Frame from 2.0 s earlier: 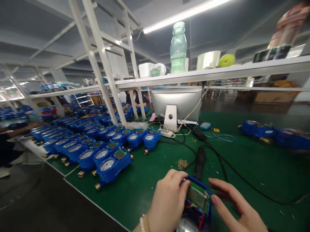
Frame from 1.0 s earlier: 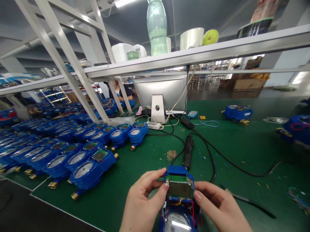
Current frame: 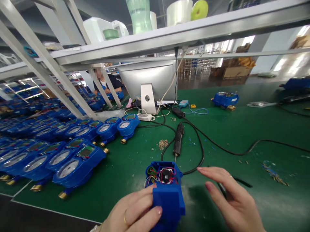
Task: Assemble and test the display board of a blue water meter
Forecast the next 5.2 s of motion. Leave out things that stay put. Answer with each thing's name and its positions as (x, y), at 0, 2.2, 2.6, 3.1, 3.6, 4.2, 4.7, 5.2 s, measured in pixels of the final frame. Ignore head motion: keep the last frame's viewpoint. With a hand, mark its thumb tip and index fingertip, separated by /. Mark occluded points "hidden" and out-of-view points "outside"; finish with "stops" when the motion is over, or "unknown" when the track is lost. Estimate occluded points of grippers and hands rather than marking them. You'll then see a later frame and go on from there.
blue water meter body: (164, 188) (167, 199) (142, 185) (138, 192) (133, 175) (173, 201) (175, 198) (176, 196)
LCD display board in blue holder: hidden hidden (176, 200) (162, 220) (155, 159) (198, 219) (201, 195) (204, 175)

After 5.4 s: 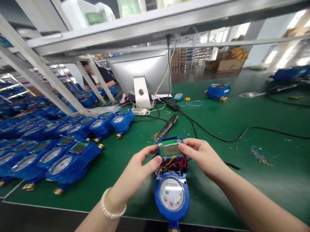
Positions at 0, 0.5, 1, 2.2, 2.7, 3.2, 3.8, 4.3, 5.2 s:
LCD display board in blue holder: (171, 149) (159, 155) (147, 156) (148, 150) (142, 152) (147, 152) (149, 151) (149, 151) (150, 153)
left hand: (160, 158)/(161, 149) (158, 159)/(159, 150) (153, 160)/(154, 159) (154, 152)/(155, 152) (146, 153)/(149, 151) (152, 155)/(154, 163) (154, 151)/(154, 157) (156, 152)/(156, 158) (157, 155)/(161, 151)
right hand: (175, 144)/(173, 150) (182, 169)/(177, 171) (164, 167)/(157, 170) (174, 142)/(173, 146) (170, 140)/(170, 141) (172, 150)/(169, 152) (173, 151)/(173, 151) (175, 147)/(176, 153) (170, 142)/(172, 151)

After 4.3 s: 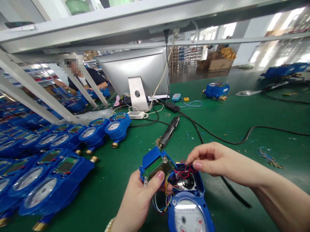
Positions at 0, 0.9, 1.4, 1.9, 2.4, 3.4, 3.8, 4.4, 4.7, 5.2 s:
LCD display board in blue holder: (155, 168) (159, 173) (157, 176) (164, 176) (157, 169) (153, 171) (152, 171) (153, 172) (155, 171) (152, 168)
left hand: (165, 170)/(165, 176) (169, 176)/(171, 168) (164, 186)/(167, 174) (163, 177)/(166, 170) (157, 165)/(161, 165) (153, 163)/(156, 165) (155, 166)/(156, 168) (152, 170)/(155, 164) (154, 169)/(164, 171) (157, 167)/(161, 169)
right hand: (191, 165)/(190, 170) (185, 159)/(186, 168) (186, 162)/(185, 166) (173, 176)/(179, 178) (189, 175)/(179, 169) (183, 175)/(176, 176) (187, 175)/(188, 181) (182, 171)/(186, 177) (183, 173)/(183, 181) (188, 178)/(195, 185)

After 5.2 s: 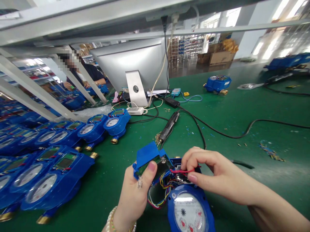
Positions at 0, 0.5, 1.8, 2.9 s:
LCD display board in blue holder: (151, 163) (151, 164) (155, 167) (159, 171)
left hand: (156, 162)/(160, 164) (156, 163)/(159, 162) (162, 165)/(161, 175) (166, 183)/(174, 171)
right hand: (188, 173)/(194, 179) (189, 168)/(193, 174) (180, 162)/(179, 170) (175, 168)/(176, 170)

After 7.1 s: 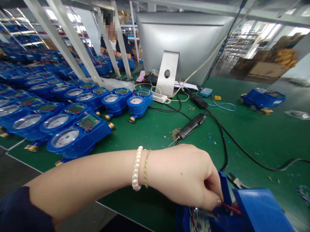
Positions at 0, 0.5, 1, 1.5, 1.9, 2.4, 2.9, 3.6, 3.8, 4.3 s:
LCD display board in blue holder: hidden hidden (229, 190) (219, 178) (212, 169) (212, 169) (202, 164) (210, 171) (214, 174) (219, 178)
left hand: (219, 203)/(219, 204) (226, 213)/(213, 206) (203, 200)/(197, 200) (210, 178)/(189, 188) (204, 172)/(188, 188) (203, 171)/(189, 189) (191, 166)/(184, 183) (196, 168)/(187, 188) (202, 172)/(190, 192) (212, 201)/(198, 191)

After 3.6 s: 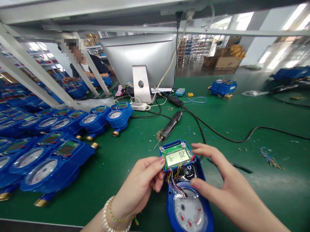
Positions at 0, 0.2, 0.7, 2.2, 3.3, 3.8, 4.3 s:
LCD display board in blue holder: (177, 156) (180, 157) (182, 159) (184, 169) (181, 172) (184, 172) (185, 176)
left hand: (166, 157)/(163, 176) (169, 158)/(165, 179) (178, 179)/(174, 177) (172, 162)/(168, 163) (170, 160)/(165, 167) (171, 209)/(176, 163) (183, 195)/(175, 162)
right hand: (195, 173)/(193, 153) (192, 168)/(190, 134) (184, 169)/(182, 142) (188, 184)/(181, 151) (177, 182)/(177, 144) (189, 181)/(178, 148) (194, 190)/(192, 146)

